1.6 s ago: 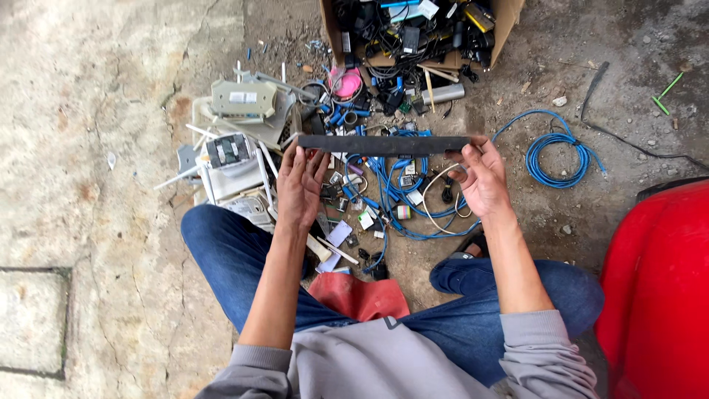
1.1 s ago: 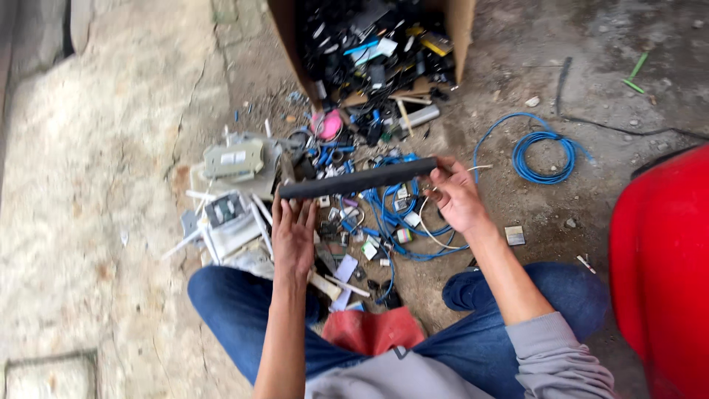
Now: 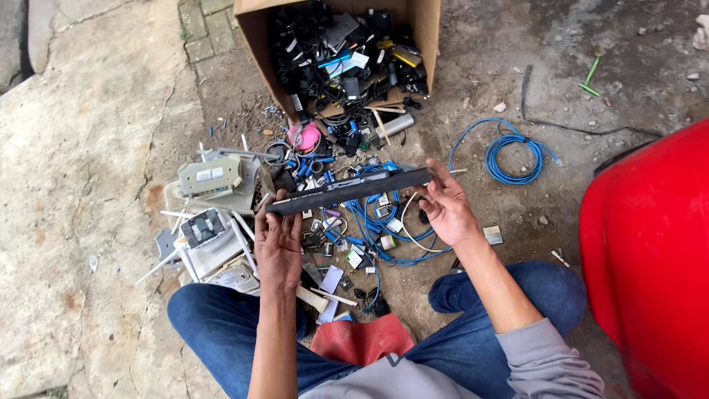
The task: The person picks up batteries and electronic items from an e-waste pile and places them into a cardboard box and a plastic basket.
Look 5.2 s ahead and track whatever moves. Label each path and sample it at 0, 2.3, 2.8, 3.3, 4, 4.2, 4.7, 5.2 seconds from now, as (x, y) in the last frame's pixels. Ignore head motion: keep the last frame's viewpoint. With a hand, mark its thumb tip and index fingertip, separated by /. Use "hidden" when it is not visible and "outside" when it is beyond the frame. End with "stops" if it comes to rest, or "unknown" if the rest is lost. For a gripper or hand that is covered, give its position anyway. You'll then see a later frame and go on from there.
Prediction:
flat gray phone batteries: hidden hidden hidden (336, 230) (309, 225) (290, 206) (325, 191) (344, 186)
left hand: (269, 213)/(270, 197) (302, 205)/(311, 208) (283, 190)/(291, 188) (256, 186)/(263, 180) (243, 191)/(253, 186) (251, 184)/(260, 180) (316, 189)/(325, 186) (328, 186)/(335, 182)

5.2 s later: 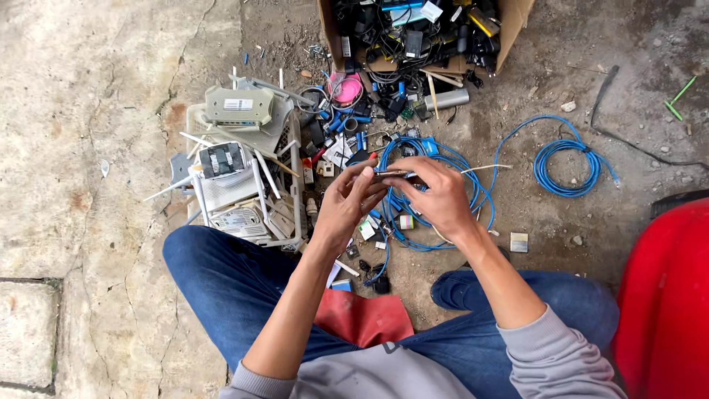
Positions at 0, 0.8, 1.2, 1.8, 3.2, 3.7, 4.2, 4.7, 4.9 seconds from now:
flat gray phone batteries: (392, 173) (395, 179) (396, 179) (394, 178) (397, 163) (428, 123) (483, 58) hidden hidden
left hand: (371, 168)/(378, 162) (376, 176)/(375, 156) (375, 179)/(376, 155) (373, 178)/(377, 156) (376, 174)/(377, 159) (355, 173)/(357, 164) (337, 199)/(338, 198) (342, 193)/(347, 192) (345, 186)/(348, 186)
right hand: (389, 178)/(389, 168) (398, 179)/(397, 176) (399, 179)/(398, 176) (401, 177)/(399, 174) (405, 166)/(405, 159) (435, 130)/(434, 132) (486, 70)/(484, 72) unknown

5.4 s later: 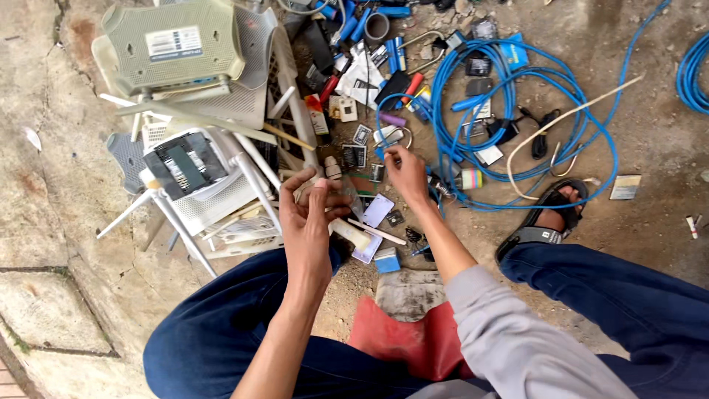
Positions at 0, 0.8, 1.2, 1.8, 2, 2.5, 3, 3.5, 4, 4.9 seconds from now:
small black phone battery: (477, 67) (477, 67) (477, 67) (475, 89) (430, 113) (537, 196) (550, 217) (591, 225) (652, 255) (606, 269)
loosely coiled blue cable: (504, 116) (506, 111) (506, 101) (510, 107) (520, 106) stops
left hand: (321, 183)/(316, 174) (300, 191)/(300, 187) (307, 190)/(306, 187) (325, 181)/(324, 177) (351, 174)/(350, 168) (515, 220)/(499, 183) (528, 236)/(509, 186) (548, 220)/(530, 177) (631, 280)/(572, 218) (550, 262)/(556, 219)
right hand: (388, 155)/(385, 153) (436, 98)/(436, 84) (477, 82)/(510, 72) (467, 87)/(468, 84) (447, 111)/(447, 110) (557, 216)/(555, 179) (581, 256)/(580, 211) (626, 262)/(659, 266) (673, 286)/(701, 291) (661, 309)/(705, 318)

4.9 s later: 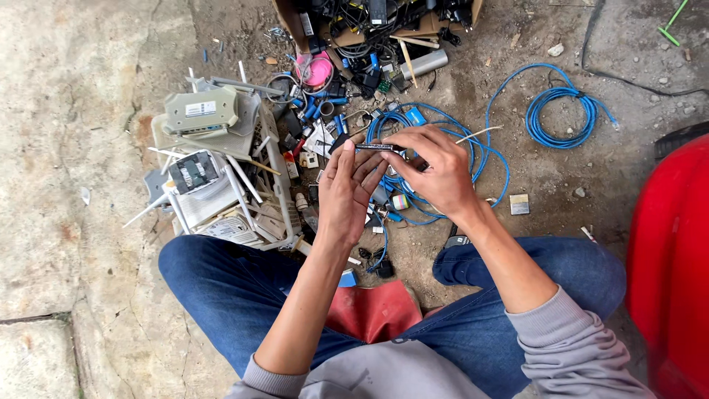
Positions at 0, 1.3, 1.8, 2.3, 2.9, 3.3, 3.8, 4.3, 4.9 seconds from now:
black power adapter with bundled cord: (430, 166) (430, 166) (430, 166) (430, 166) (421, 172) (425, 177) (428, 158) (378, 126) (374, 135)
left hand: (349, 144)/(362, 136) (332, 193)/(336, 194) (328, 179)/(333, 181) (302, 177)/(306, 174) (294, 174)/(299, 170) (296, 174)/(300, 171) (304, 176)/(306, 174) (329, 126)/(366, 145) (354, 129)/(354, 119)

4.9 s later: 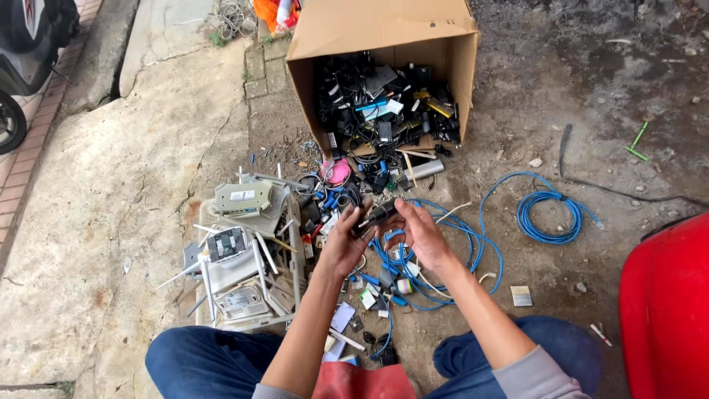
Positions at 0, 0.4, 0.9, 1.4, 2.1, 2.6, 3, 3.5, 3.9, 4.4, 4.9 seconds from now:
black power adapter with bundled cord: (372, 213) (376, 202) (373, 208) (390, 216) (397, 206) (403, 214) (407, 212) (417, 209) (429, 197) (436, 198) (421, 206)
left hand: (359, 209)/(360, 202) (351, 205)/(352, 191) (355, 212)/(347, 194) (366, 224)/(354, 210) (393, 215)/(367, 196) (392, 221)/(372, 203) (389, 223)/(374, 204) (381, 221)/(384, 209) (377, 206)/(389, 197) (384, 195)/(400, 189) (366, 211)/(374, 209)
right hand: (396, 202)/(379, 214) (411, 193)/(389, 207) (407, 197)/(385, 216) (421, 205)/(401, 225) (429, 195)/(405, 208) (433, 201)/(410, 213) (435, 200)/(412, 212) (453, 194)/(415, 202) (478, 190)/(428, 188) (484, 195)/(436, 187) (464, 196)/(419, 202)

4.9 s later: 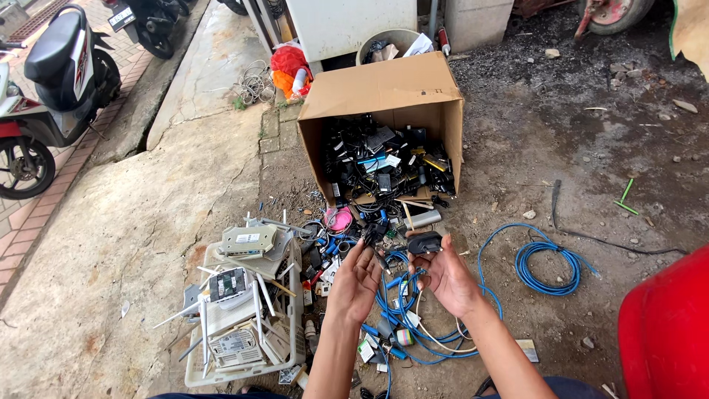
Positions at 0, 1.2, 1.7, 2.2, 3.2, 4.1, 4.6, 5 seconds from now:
black power adapter with bundled cord: (410, 242) (420, 194) (440, 170) hidden hidden hidden hidden hidden
cream plastic router antennas: (409, 209) (409, 209) (409, 209) (409, 209) (409, 209) (406, 221) (397, 233) (367, 264)
left hand: (360, 246)/(367, 246) (367, 271)/(362, 258) unknown
right hand: (449, 233)/(409, 239) (421, 197)/(420, 197) (436, 169)/(435, 182) (438, 218)/(435, 219) (410, 278)/(407, 278) (416, 246)/(413, 248) (409, 267)/(407, 268) (393, 281)/(390, 285)

